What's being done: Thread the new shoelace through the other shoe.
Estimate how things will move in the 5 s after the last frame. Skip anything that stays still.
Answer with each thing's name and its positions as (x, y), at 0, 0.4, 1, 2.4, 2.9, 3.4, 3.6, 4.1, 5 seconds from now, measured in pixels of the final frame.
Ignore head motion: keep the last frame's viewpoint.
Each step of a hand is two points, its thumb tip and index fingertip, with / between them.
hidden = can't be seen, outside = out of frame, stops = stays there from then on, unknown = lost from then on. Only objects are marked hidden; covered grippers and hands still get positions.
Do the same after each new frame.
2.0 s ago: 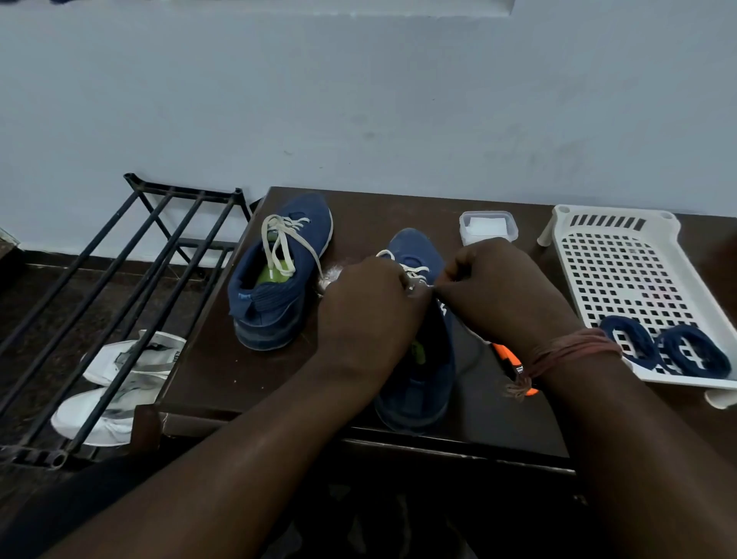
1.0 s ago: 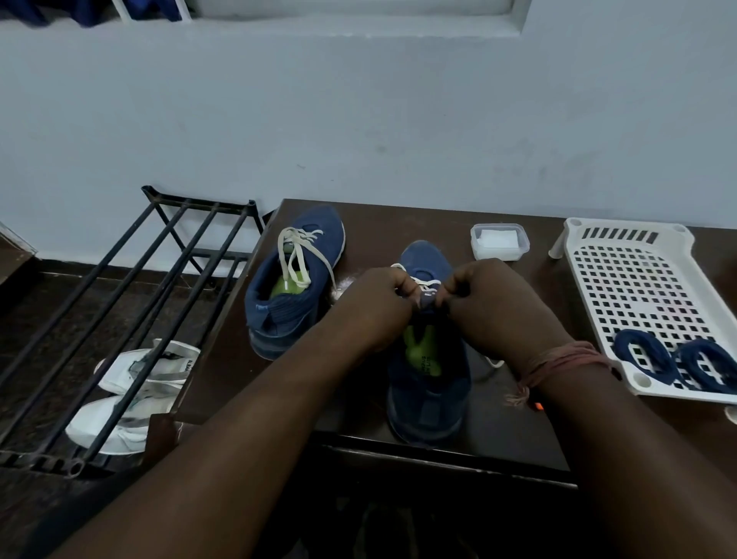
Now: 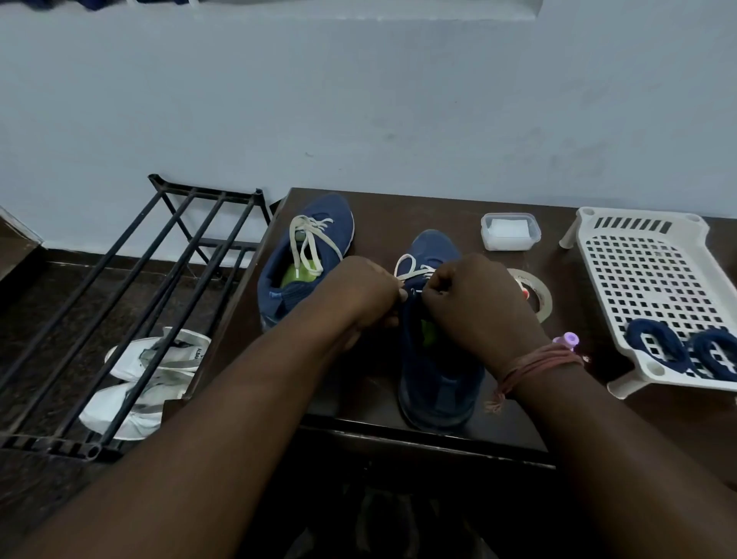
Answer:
off-white shoelace: (412, 273) (411, 271) (416, 272) (426, 280) (427, 276) (431, 278) (431, 278) (434, 278) (432, 272)
left hand: (403, 294)/(406, 296) (403, 289)/(409, 295) (379, 245)/(396, 248) (403, 274)/(408, 266) (413, 227)/(421, 233) (423, 284)/(424, 291) (426, 286)/(431, 286) (427, 285)/(435, 285) (425, 281)/(420, 293)
right hand: (436, 286)/(430, 300) (426, 278)/(430, 290) (430, 263)/(428, 251) (462, 298)/(463, 280) (428, 291)/(455, 290) (431, 296)/(440, 296) (435, 297)/(437, 296) (433, 293)/(438, 301) (433, 284)/(438, 273)

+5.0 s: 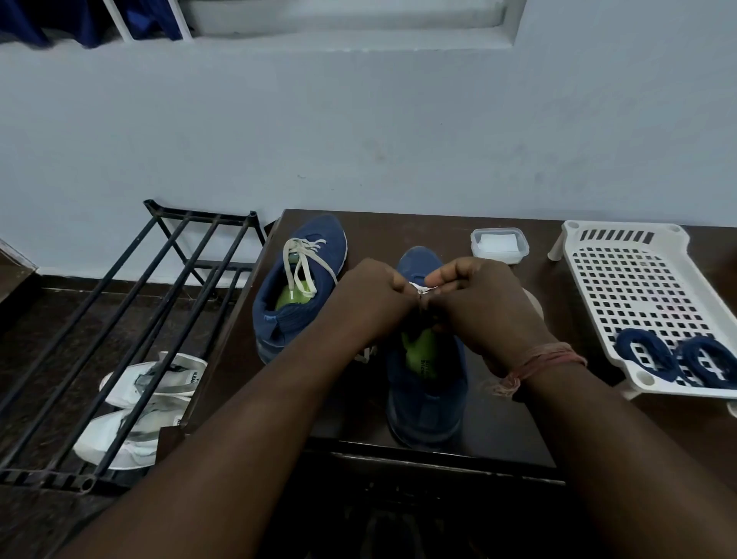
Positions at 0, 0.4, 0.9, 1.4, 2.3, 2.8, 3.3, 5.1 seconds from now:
off-white shoelace: (423, 290) (421, 292) (471, 252) (417, 270) (404, 304) (426, 331) (419, 311) (431, 297)
left hand: (417, 299)/(413, 311) (420, 297)/(418, 304) (460, 236)/(471, 216) (386, 147)/(414, 154) (388, 223)/(411, 232) (460, 296)/(454, 307) (405, 249)/(427, 254) (450, 302)/(431, 274)
right hand: (424, 302)/(429, 291) (441, 291)/(445, 284) (542, 143)/(548, 137) (462, 199)/(467, 191) (435, 318)/(449, 309) (458, 311)/(459, 323) (457, 312)/(452, 317) (458, 304)/(454, 308)

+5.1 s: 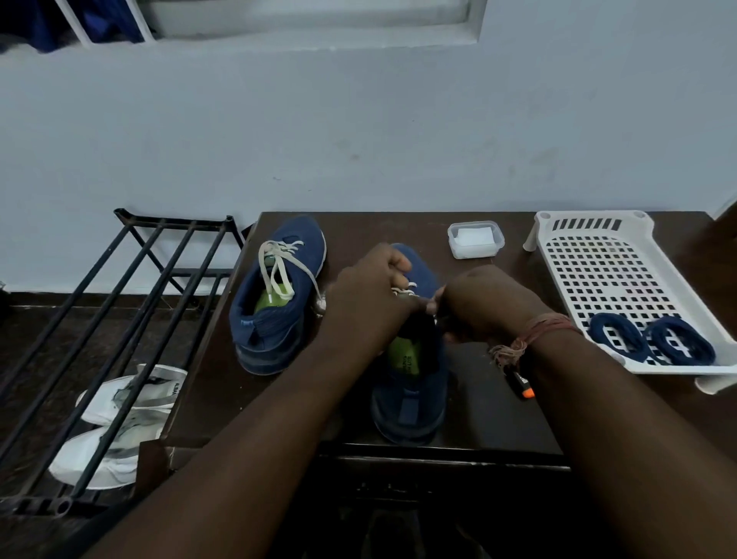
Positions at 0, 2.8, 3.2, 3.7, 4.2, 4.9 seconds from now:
off-white shoelace: (408, 293) (416, 292) (427, 309) (425, 316) (418, 308) (409, 297)
left hand: (427, 297)/(406, 270) (418, 303)/(401, 310) (412, 306)/(413, 305) (429, 307)/(422, 301) (394, 315)/(392, 307) (390, 300)/(362, 322)

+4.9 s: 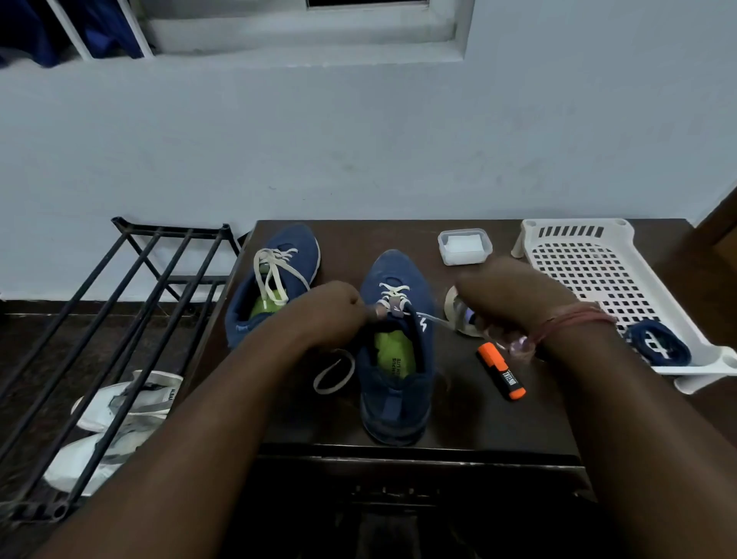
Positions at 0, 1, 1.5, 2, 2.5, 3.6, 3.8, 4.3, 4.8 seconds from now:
off-white shoelace: (398, 302) (388, 302) (390, 291) (393, 286) (388, 242) (372, 314) (375, 312) (385, 305) (372, 306)
left hand: (381, 305)/(354, 327) (339, 299)/(344, 313) (369, 157)/(419, 173) outside/(400, 19) outside (394, 263)/(392, 261) (385, 251)/(388, 253) (382, 278)/(386, 289) (382, 264)/(374, 271)
right hand: (467, 290)/(473, 309) (435, 312)/(436, 326) (444, 182)/(413, 204) (523, 6)/(472, 30) outside (405, 240)/(418, 244) (409, 276)/(392, 297) (422, 277)/(416, 273) (415, 279)/(395, 285)

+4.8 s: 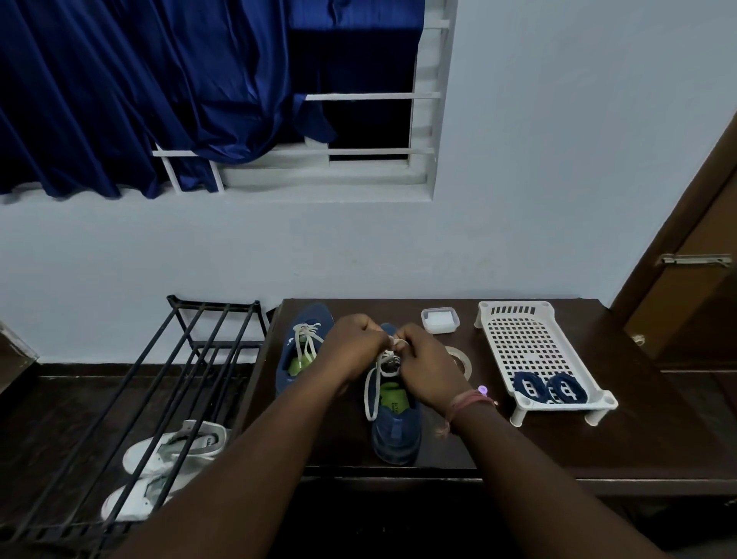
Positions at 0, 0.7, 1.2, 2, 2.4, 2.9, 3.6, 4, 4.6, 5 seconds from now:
off-white shoelace: (382, 364) (378, 369) (388, 340) (391, 361) (390, 361) (390, 364) (389, 356) (392, 361) (393, 349) (389, 354)
left hand: (387, 341)/(382, 344) (379, 346)/(382, 348) (333, 323)/(328, 310) (341, 374)/(326, 380) (371, 368)/(367, 378) (359, 377)/(354, 373) (380, 337)/(387, 343) (359, 330)/(370, 333) (395, 341)/(387, 341) (390, 343)/(393, 348)
right hand: (405, 349)/(395, 353) (389, 352)/(390, 350) (446, 300)/(446, 308) (449, 364)/(465, 370) (399, 376)/(410, 380) (418, 368)/(421, 377) (407, 338)/(404, 332) (417, 331)/(412, 338) (399, 353)/(395, 348) (397, 345)/(394, 347)

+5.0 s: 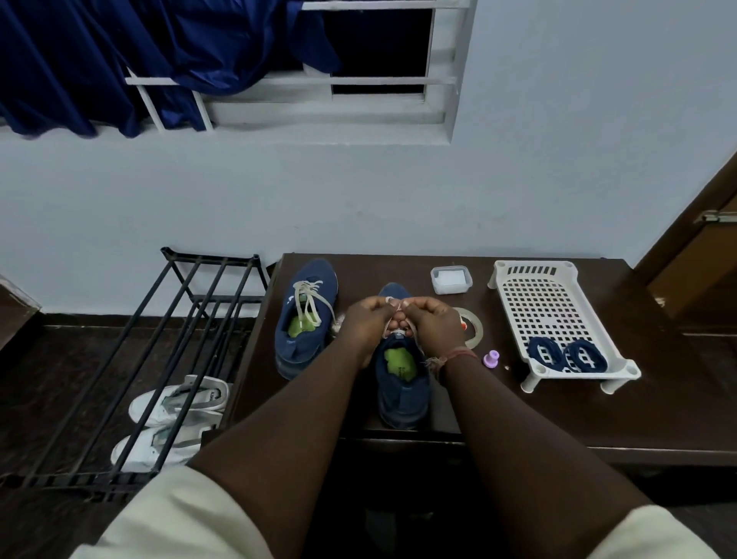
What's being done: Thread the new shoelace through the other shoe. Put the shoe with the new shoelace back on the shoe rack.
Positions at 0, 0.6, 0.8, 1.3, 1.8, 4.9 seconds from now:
blue sneaker with green insole: (401, 364) (401, 364) (401, 364) (401, 364) (401, 364) (123, 368)
blue sneaker with green insole: (305, 317) (305, 317) (305, 317) (305, 317) (305, 317) outside
off-white shoelace: (396, 317) (390, 313) (390, 314) (394, 319) (399, 329) (111, 356)
left hand: (398, 305)/(401, 311) (386, 314)/(389, 315) (383, 310)/(385, 312) (366, 321)/(372, 323) (334, 337)/(346, 330) (144, 407)/(145, 414)
right hand: (405, 308)/(402, 309) (402, 316)/(392, 308) (394, 321)/(391, 306) (411, 306)/(416, 307) (460, 340)/(461, 339) (168, 359)/(166, 354)

